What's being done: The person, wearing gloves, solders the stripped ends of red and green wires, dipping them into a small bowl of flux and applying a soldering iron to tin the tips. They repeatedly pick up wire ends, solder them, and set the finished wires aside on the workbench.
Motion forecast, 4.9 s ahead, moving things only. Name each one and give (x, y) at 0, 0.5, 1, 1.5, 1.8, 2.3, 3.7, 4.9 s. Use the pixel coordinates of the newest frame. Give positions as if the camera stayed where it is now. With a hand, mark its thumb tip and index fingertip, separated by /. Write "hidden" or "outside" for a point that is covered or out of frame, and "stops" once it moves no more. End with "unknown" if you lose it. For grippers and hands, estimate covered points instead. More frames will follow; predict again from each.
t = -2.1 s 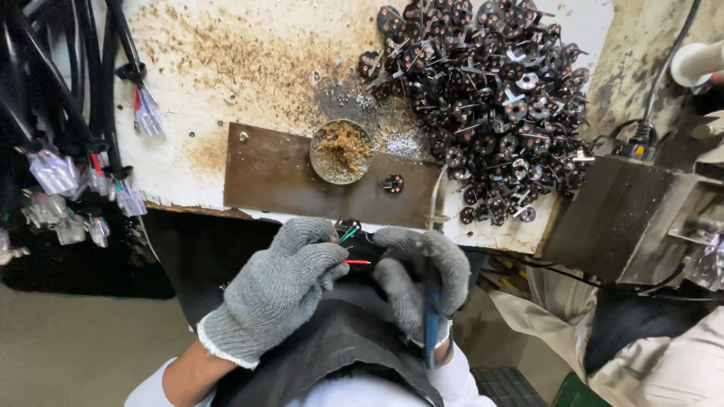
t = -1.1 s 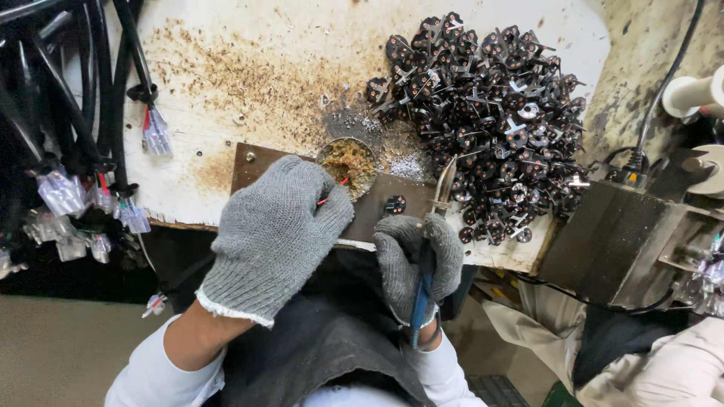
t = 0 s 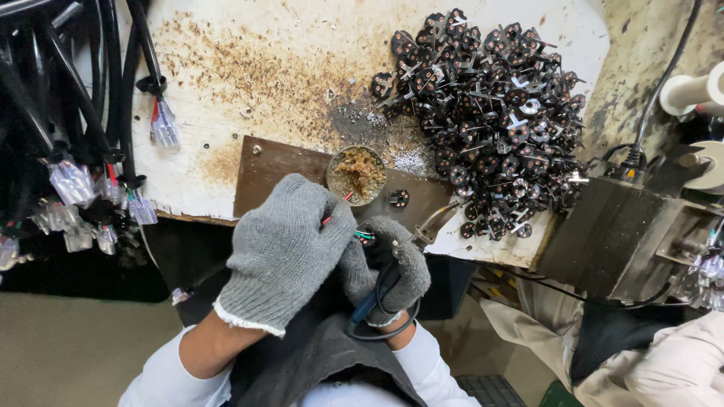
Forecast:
blue-handled soldering iron: (396, 266) (381, 268) (384, 261) (388, 259) (428, 276) (414, 282) (413, 279) (390, 244)
black cable with red and green wires and round connector: (328, 224) (340, 222) (337, 225) (337, 221) (339, 216) (336, 213) (335, 211) (321, 214)
round black connector: (398, 199) (398, 199) (398, 199) (398, 199) (398, 199) (398, 199) (398, 199) (373, 197)
left hand: (344, 213)/(331, 214) (337, 224)/(326, 218) (343, 238)/(331, 222) (349, 235)/(333, 228) (346, 230)/(331, 221) (339, 229)/(324, 223) (341, 230)/(327, 215) (325, 224)/(311, 220)
right hand: (350, 234)/(367, 224) (354, 240)/(377, 239) (357, 229)/(366, 220) (375, 235)/(383, 218) (404, 272)/(408, 246) (378, 256)/(381, 255) (365, 267)/(374, 252) (375, 213)/(385, 200)

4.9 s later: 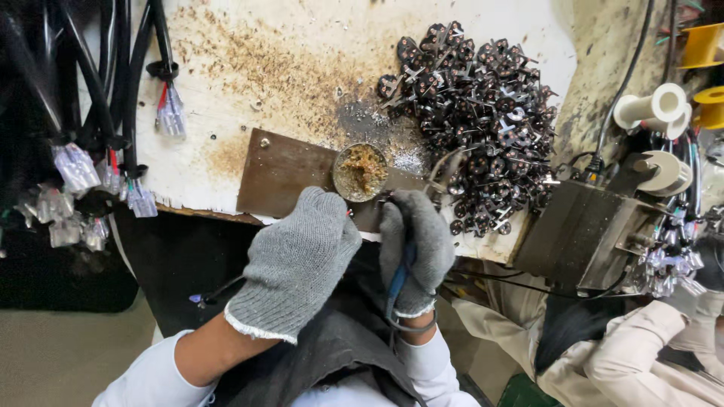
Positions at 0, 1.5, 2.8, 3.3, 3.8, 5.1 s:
blue-handled soldering iron: (409, 243) (447, 194) (399, 227) (423, 227) (415, 235) (473, 272)
black cable with red and green wires and round connector: (345, 215) (329, 193) (317, 206) (292, 227) outside hidden
black cable with red and green wires: hidden outside outside outside outside (328, 251)
round black connector: (384, 200) (367, 192) stops
left hand: (348, 224)/(335, 221) (333, 208)/(316, 206) (329, 203)/(316, 202) (302, 218)/(287, 197) outside (337, 264)/(338, 254)
right hand: (393, 214)/(407, 202) (435, 154)/(455, 134) (389, 202)/(402, 186) (399, 202)/(404, 191) (400, 205)/(411, 189) (447, 261)/(461, 237)

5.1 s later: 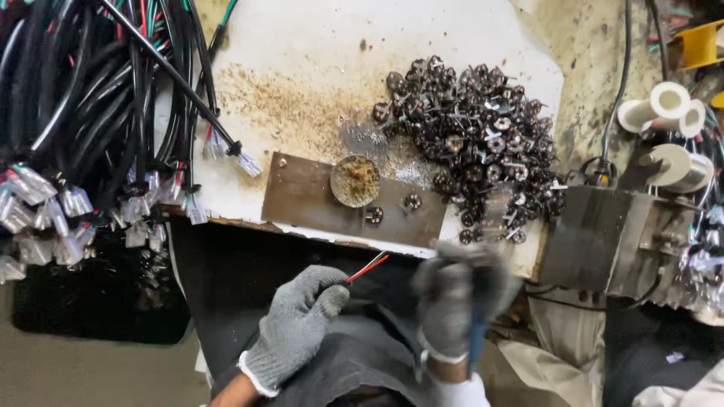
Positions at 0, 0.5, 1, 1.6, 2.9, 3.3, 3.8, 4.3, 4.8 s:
blue-handled soldering iron: (484, 288) (433, 282) (426, 280) (432, 249) (409, 276) (428, 273) (442, 257) (420, 268) (439, 255)
black cable with red and green wires: (343, 284) (368, 283) (353, 297) (326, 222) (331, 255) stops
left hand: (345, 292)/(347, 282) (369, 279)/(372, 277) (367, 284)/(358, 271) (352, 196)/(339, 201) (352, 223)/(345, 213) (354, 227)/(343, 219) (354, 222)/(344, 217) stops
right hand: (453, 277)/(467, 251) (388, 285)/(416, 246) (382, 276)/(411, 241) (405, 227)/(433, 210) (384, 267)/(390, 249) (396, 249)/(397, 242) (413, 246)/(411, 238) (392, 249)/(394, 237) (399, 245)/(396, 240)

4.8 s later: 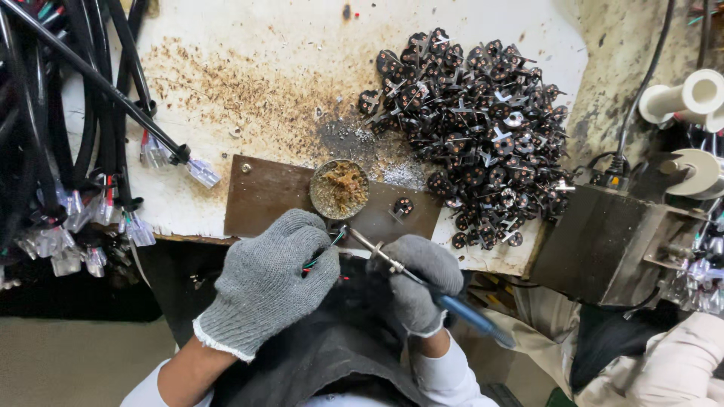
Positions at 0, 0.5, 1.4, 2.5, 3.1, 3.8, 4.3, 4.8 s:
blue-handled soldering iron: (428, 286) (463, 269) (407, 282) (420, 293) (435, 257) (370, 281) (372, 276) (366, 275)
black cable with red and green wires: (310, 265) (311, 266) (261, 268) (346, 290) (314, 221) (325, 244) (321, 223) (324, 230)
round black connector: (338, 232) (339, 232) (294, 227) (352, 255) (340, 237) (342, 244) (353, 230) (342, 226)
left hand: (335, 253)/(323, 246) (335, 254)/(322, 252) (285, 255)/(269, 252) (354, 313)/(349, 293) (332, 217)/(320, 216) (321, 248)/(315, 245) (337, 220)/(327, 223) (327, 236)/(321, 232)
right hand: (385, 275)/(382, 262) (441, 257)/(443, 229) (380, 253)/(389, 240) (369, 297)/(411, 263) (395, 242)/(434, 227) (322, 268)/(356, 245) (335, 247)/(367, 233) (332, 248)/(358, 232)

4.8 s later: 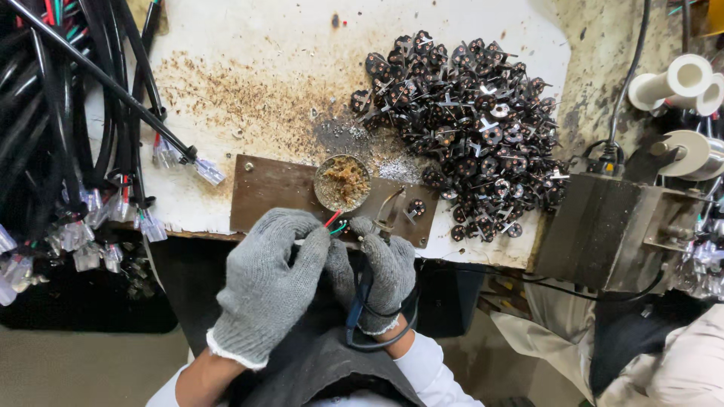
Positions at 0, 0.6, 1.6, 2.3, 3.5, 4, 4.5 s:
blue-handled soldering iron: (365, 271) (378, 273) (449, 267) (394, 295) (401, 295) (413, 284) (500, 299)
left hand: (324, 232)/(320, 229) (330, 245)/(319, 237) (335, 243)/(323, 238) (337, 242)/(324, 240) (341, 239)/(325, 236) (339, 238)/(327, 232) (334, 238)/(324, 234)
right hand: (333, 248)/(356, 230) (347, 249)/(354, 240) (404, 249)/(412, 247) (378, 277)/(380, 259) (369, 296)/(379, 266) (378, 276)/(378, 259) (469, 266)/(468, 255)

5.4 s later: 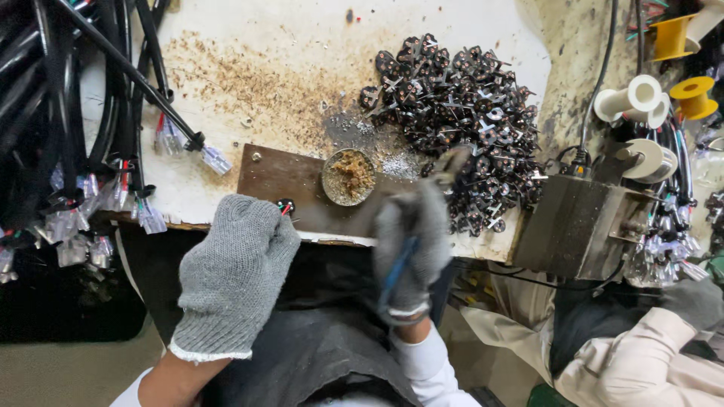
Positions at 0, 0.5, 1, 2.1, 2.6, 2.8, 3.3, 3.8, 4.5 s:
blue-handled soldering iron: (414, 235) (368, 279) (398, 242) (404, 236) (408, 222) (401, 229) (411, 256) (411, 243) (483, 246)
black cable with red and green wires: (281, 215) (289, 219) (312, 219) (317, 212) (314, 209) (313, 211) (281, 257) outside outside
round black connector: (285, 207) (295, 205) (317, 207) (321, 200) (320, 201) (321, 203) (318, 216) outside outside
round black connector: hidden hidden (378, 210) (358, 203) stops
round black connector: hidden hidden hidden (396, 194) (402, 188) (419, 188) (422, 201) stops
black cable with clear plug: (127, 68) (127, 68) (127, 68) (127, 68) (127, 68) (127, 68) (127, 68) (127, 68) (62, 2)
left hand: (286, 224)/(276, 220) (298, 222)/(284, 221) (322, 223)/(305, 222) (324, 216)/(313, 214) (325, 211)/(314, 204) (321, 216)/(309, 211) (280, 267)/(271, 236) outside (111, 48)/(69, 16)
right hand: (397, 208)/(424, 189) (351, 240)/(357, 226) (374, 217)/(399, 198) (387, 209)/(399, 191) (395, 206)/(405, 187) (395, 213)/(399, 189) (394, 226)/(398, 211) (402, 218)/(416, 207) (448, 220)/(466, 190)

